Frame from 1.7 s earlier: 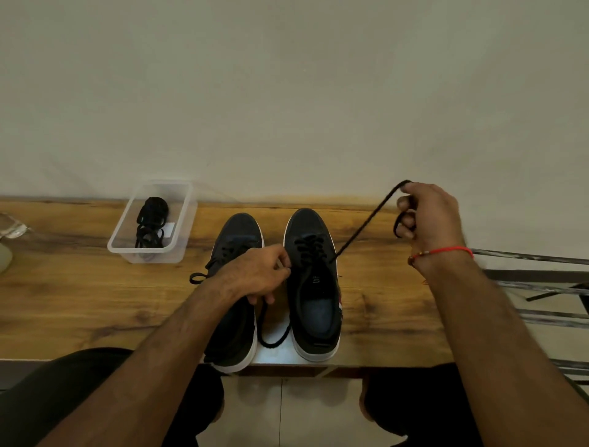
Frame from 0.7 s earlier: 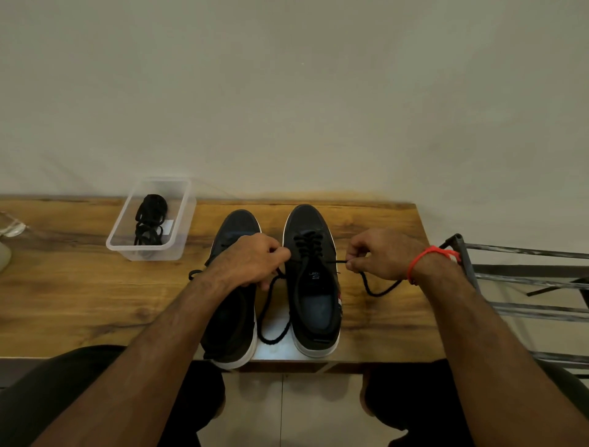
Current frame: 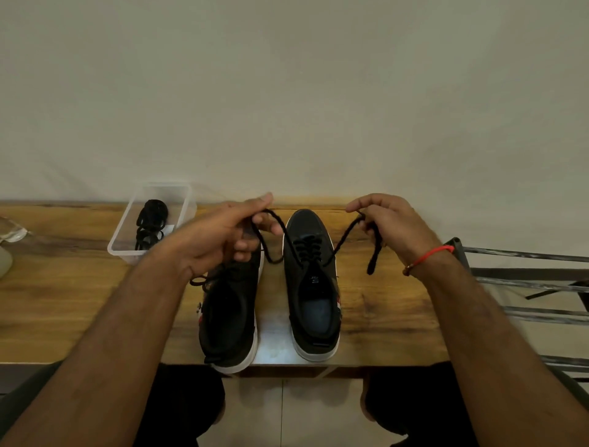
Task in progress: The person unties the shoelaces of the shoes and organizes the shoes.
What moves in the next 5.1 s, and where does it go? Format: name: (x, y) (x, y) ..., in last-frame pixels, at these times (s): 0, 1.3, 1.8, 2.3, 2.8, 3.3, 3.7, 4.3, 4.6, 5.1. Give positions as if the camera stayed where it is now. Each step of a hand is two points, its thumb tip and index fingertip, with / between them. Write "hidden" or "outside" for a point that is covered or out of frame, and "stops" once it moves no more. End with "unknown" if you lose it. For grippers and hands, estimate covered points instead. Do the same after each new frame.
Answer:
black shoelace: (313, 253) (319, 267) (325, 269) (330, 253) (336, 228) (340, 228) (334, 227) (311, 288) (306, 268) (309, 254)
left hand: (272, 196)/(259, 221) (293, 152)/(298, 112) (272, 53)/(272, 57) outside outside outside outside (292, 68)/(299, 70) (283, 187)/(297, 189) (284, 223)/(304, 220)
right hand: (367, 211)/(346, 210) (378, 114)/(362, 105) outside outside outside outside outside (377, 62)/(347, 57) (331, 187)/(324, 182) (327, 219)/(319, 211)

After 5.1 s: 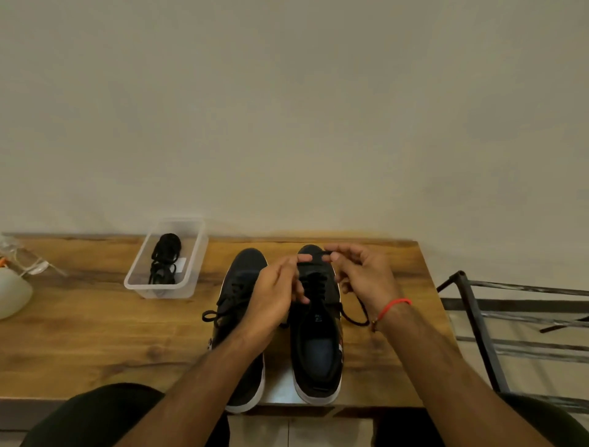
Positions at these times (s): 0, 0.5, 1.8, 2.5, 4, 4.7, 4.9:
black shoelace: (317, 290) (312, 289) (311, 265) (319, 268) (307, 277) (314, 260) (315, 268)
left hand: (292, 261)/(311, 258) (306, 271)/(305, 260) (240, 229)/(247, 230) (310, 279)/(310, 277) (295, 257)/(297, 265) (290, 259)/(291, 261) (259, 251)/(256, 255)
right hand: (333, 256)/(326, 249) (309, 270)/(305, 269) (339, 242)/(341, 243) (349, 234)/(346, 238) (310, 275)/(300, 276) (363, 237)/(351, 245) (405, 235)/(396, 236)

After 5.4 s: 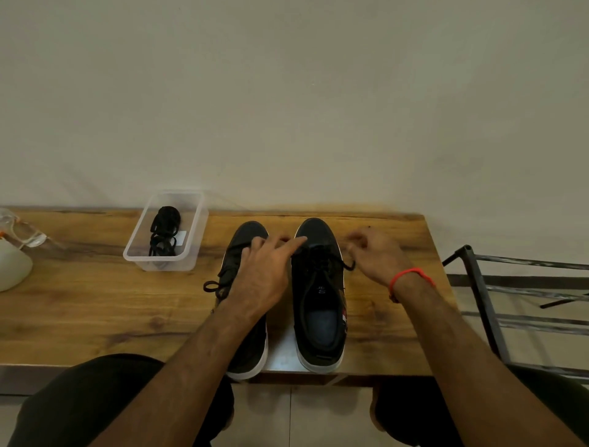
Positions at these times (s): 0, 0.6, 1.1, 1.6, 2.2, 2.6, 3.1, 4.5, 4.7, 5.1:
left hand: (290, 256)/(304, 231) (282, 243)/(284, 244) (290, 244)/(282, 248) (302, 260)/(296, 276) (297, 240)/(306, 245) (277, 245)/(288, 250) (288, 240)/(300, 244) (316, 258)/(318, 250) (313, 257)/(315, 246) (317, 257)/(321, 255)
right hand: (347, 245)/(345, 234) (349, 241)/(347, 247) (363, 245)/(373, 253) (331, 269)/(337, 285) (335, 230)/(334, 230) (352, 241)/(353, 243) (344, 235)/(345, 238) (323, 239)/(318, 237) (325, 236)/(321, 235) (316, 244)/(312, 242)

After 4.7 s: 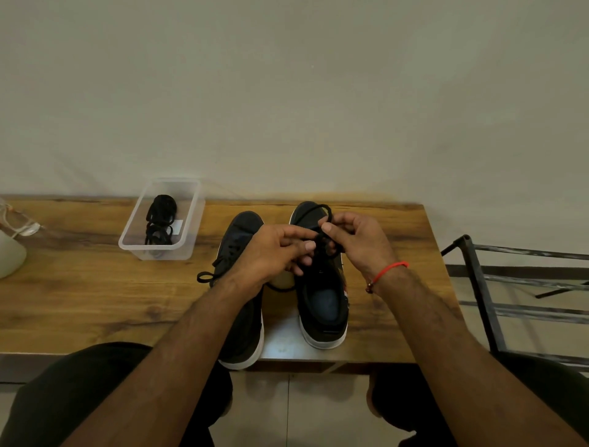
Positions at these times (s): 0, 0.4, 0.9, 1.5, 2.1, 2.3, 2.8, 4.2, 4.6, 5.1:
black shoelace: (318, 237) (314, 240) (311, 239) (316, 239) (315, 243) (316, 244) (327, 255) (324, 260) (321, 256) (319, 256)
left hand: (311, 246)/(313, 235) (315, 246)/(319, 244) (311, 244)/(310, 240) (300, 247)/(295, 245) (271, 237)/(270, 235) (280, 243)/(277, 228) (310, 252)/(310, 240) (318, 261)/(304, 267) (319, 264)/(303, 277) (310, 256)/(306, 261)
right hand: (323, 225)/(320, 223) (314, 233)/(310, 230) (312, 235)/(310, 234) (335, 225)/(331, 225) (372, 236)/(362, 249) (374, 233)/(362, 231) (364, 219)/(360, 196) (334, 236)/(335, 230) (327, 244)/(324, 244) (328, 241)/(323, 240)

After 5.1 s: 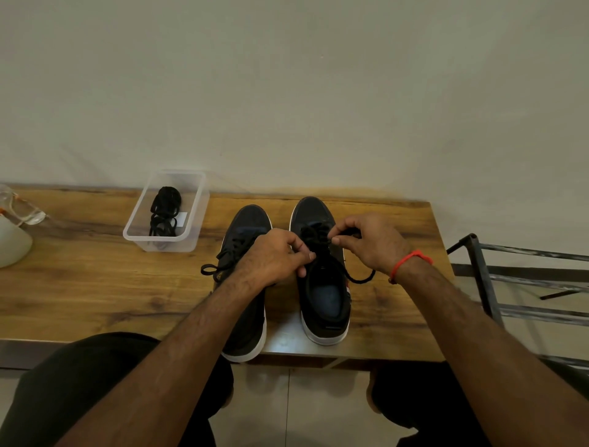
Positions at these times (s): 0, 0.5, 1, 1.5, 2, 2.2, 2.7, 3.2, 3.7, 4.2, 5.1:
black shoelace: (324, 251) (324, 250) (324, 249) (320, 249) (312, 248) (314, 247) (313, 244) (311, 246) (312, 245) stops
left hand: (315, 251)/(310, 256) (318, 249)/(311, 249) (318, 250)/(311, 249) (306, 248)/(300, 251) (267, 201)/(266, 207) (298, 232)/(297, 235) (294, 210)/(299, 230) (302, 266)/(300, 263) (284, 232)/(293, 233) (294, 245)/(303, 244) (292, 239)/(314, 240)
right hand: (333, 236)/(328, 235) (326, 239)/(321, 246) (323, 240)/(318, 246) (325, 239)/(332, 235) (331, 239)/(333, 242) (333, 244)/(333, 243) (328, 225)/(327, 227) (315, 248)/(324, 244) (329, 248)/(327, 247) (334, 247)/(333, 247) (322, 243)/(324, 241)

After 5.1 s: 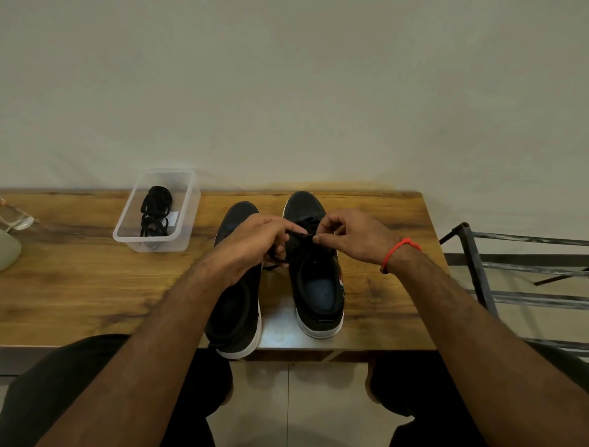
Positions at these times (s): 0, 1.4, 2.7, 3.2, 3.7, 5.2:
black shoelace: (306, 237) (309, 236) (314, 236) (302, 236) (292, 239) (298, 223)
left hand: (283, 234)/(305, 235) (307, 242)/(302, 244) (290, 236)/(288, 234) (291, 218)/(296, 232) (224, 189)/(228, 183) (279, 201)/(281, 184)
right hand: (313, 236)/(316, 235) (317, 239)/(310, 235) (345, 223)/(342, 223) (302, 240)/(309, 235) (308, 242)/(308, 236) (310, 243)/(311, 234)

